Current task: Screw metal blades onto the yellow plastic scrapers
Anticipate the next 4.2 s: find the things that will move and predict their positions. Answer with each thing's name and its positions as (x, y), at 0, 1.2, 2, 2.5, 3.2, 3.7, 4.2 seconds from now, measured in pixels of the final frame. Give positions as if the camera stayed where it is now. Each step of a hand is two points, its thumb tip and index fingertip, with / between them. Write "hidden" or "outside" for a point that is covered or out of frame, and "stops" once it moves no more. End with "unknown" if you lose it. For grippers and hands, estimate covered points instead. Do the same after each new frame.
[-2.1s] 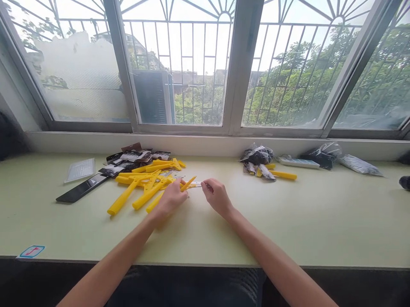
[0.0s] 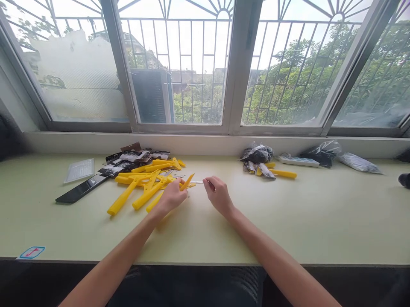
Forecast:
small screwdriver: (202, 182) (209, 179) (206, 182) (217, 173) (217, 190) (215, 190) (214, 192)
yellow plastic scraper: (178, 194) (188, 190) (190, 192) (184, 185) (189, 214) stops
left hand: (184, 191)/(186, 187) (188, 193)/(189, 189) (189, 195)/(192, 193) (186, 185)/(186, 176) (202, 206)/(201, 189) (203, 205)/(202, 186) (200, 204)/(200, 184)
right hand: (204, 182)/(203, 187) (212, 177)/(212, 182) (208, 181)/(208, 186) (221, 169)/(221, 174) (223, 189)/(222, 193) (220, 188)/(218, 192) (219, 189)/(220, 203)

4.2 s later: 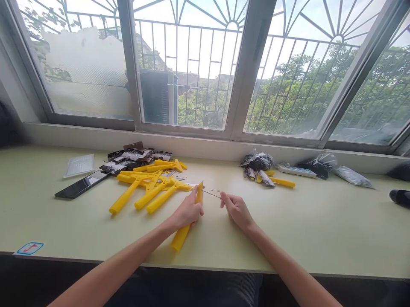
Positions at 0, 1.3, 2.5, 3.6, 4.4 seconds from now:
right hand: (222, 193)/(222, 207) (221, 192)/(221, 201) (220, 192)/(219, 193) (222, 192)/(222, 196) (221, 192)/(222, 196)

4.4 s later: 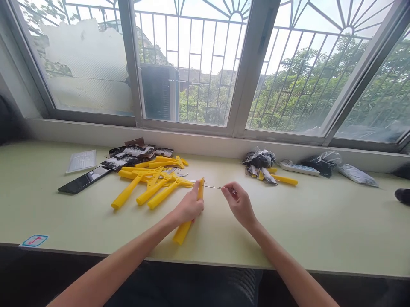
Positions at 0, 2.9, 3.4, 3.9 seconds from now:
small screwdriver: (218, 188) (302, 186) (236, 175) hidden
yellow plastic scraper: (191, 213) (170, 198) stops
yellow plastic scraper: (268, 172) (280, 164) (209, 177) (125, 200)
cardboard blade sleeve: hidden (275, 172) (232, 184) (181, 165)
left hand: (203, 203)/(197, 183) (276, 170)/(273, 175) (210, 181)/(204, 190) (164, 203)/(165, 211)
right hand: (223, 188)/(224, 193) (290, 189)/(297, 189) (238, 180)/(237, 186) unknown

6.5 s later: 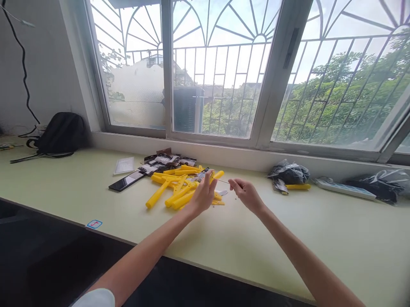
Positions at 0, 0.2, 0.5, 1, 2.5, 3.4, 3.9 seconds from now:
small screwdriver: (226, 182) (232, 185) (229, 187) (228, 187) (240, 187) stops
yellow plastic scraper: (213, 178) (221, 180) stops
left hand: (217, 182)/(216, 174) (220, 176)/(221, 171) (219, 180)/(219, 173) (217, 179)/(219, 180) (230, 189)/(226, 184) (232, 193)/(228, 186) (232, 194)/(228, 187)
right hand: (229, 182)/(232, 194) (234, 184)/(236, 189) (232, 184)/(232, 197) (231, 185)/(231, 195) (242, 185)/(247, 191) stops

